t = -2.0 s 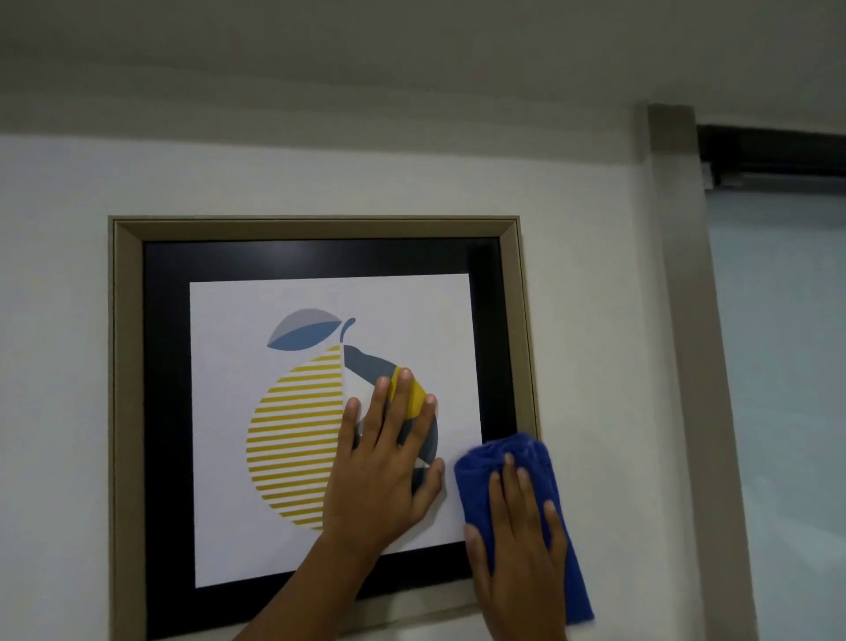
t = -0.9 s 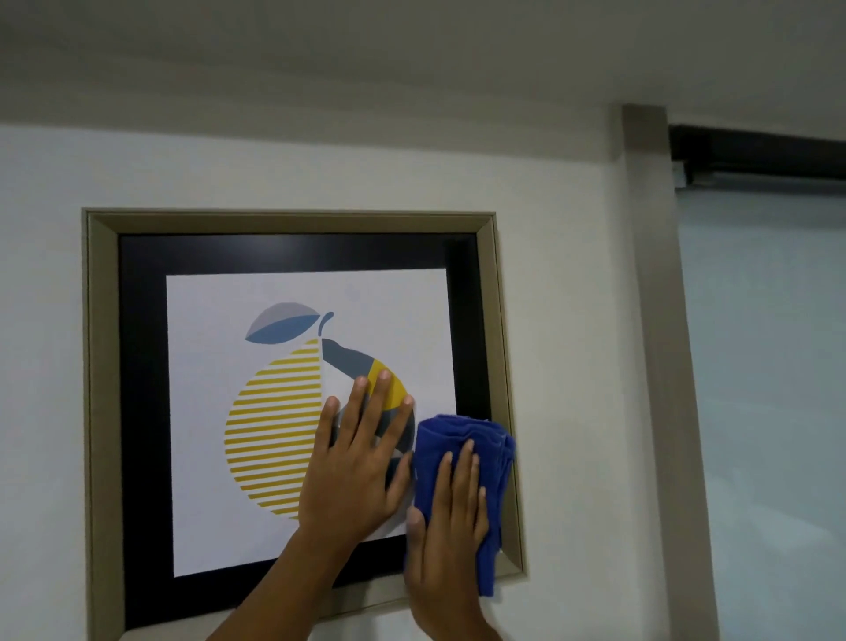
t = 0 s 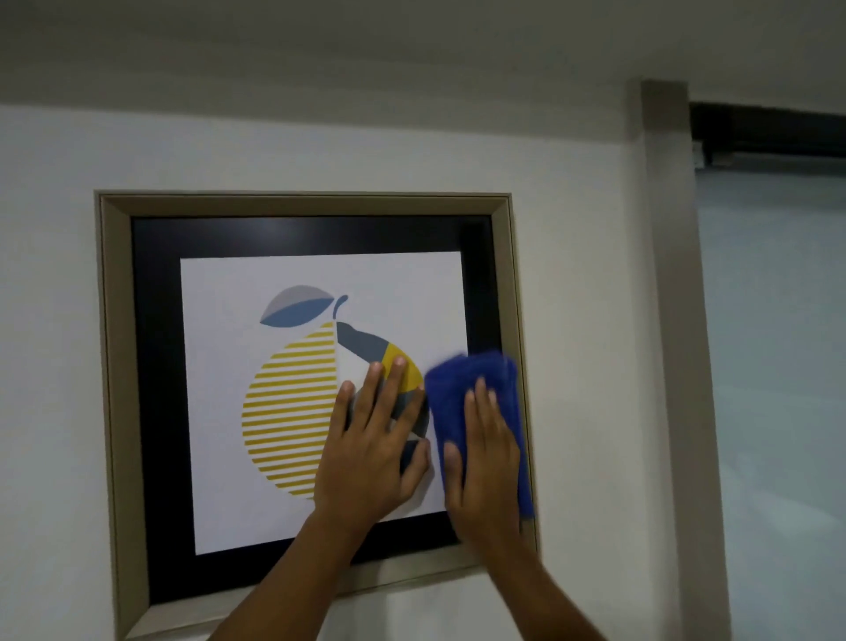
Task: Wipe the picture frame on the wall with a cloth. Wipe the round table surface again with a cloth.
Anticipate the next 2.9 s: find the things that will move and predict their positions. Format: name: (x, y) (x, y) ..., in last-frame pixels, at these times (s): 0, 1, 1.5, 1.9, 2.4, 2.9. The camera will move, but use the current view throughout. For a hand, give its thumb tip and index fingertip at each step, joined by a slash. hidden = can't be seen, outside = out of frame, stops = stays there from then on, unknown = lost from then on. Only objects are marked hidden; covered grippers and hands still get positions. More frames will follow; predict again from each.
blue cloth: (480, 436) (469, 261) (499, 473) outside outside outside
left hand: (422, 439)/(412, 380) (418, 438)/(416, 382) (451, 454)/(426, 390) outside/(660, 614) outside outside
right hand: (449, 440)/(474, 393) (442, 256)/(463, 212) (476, 491)/(492, 441) outside outside outside

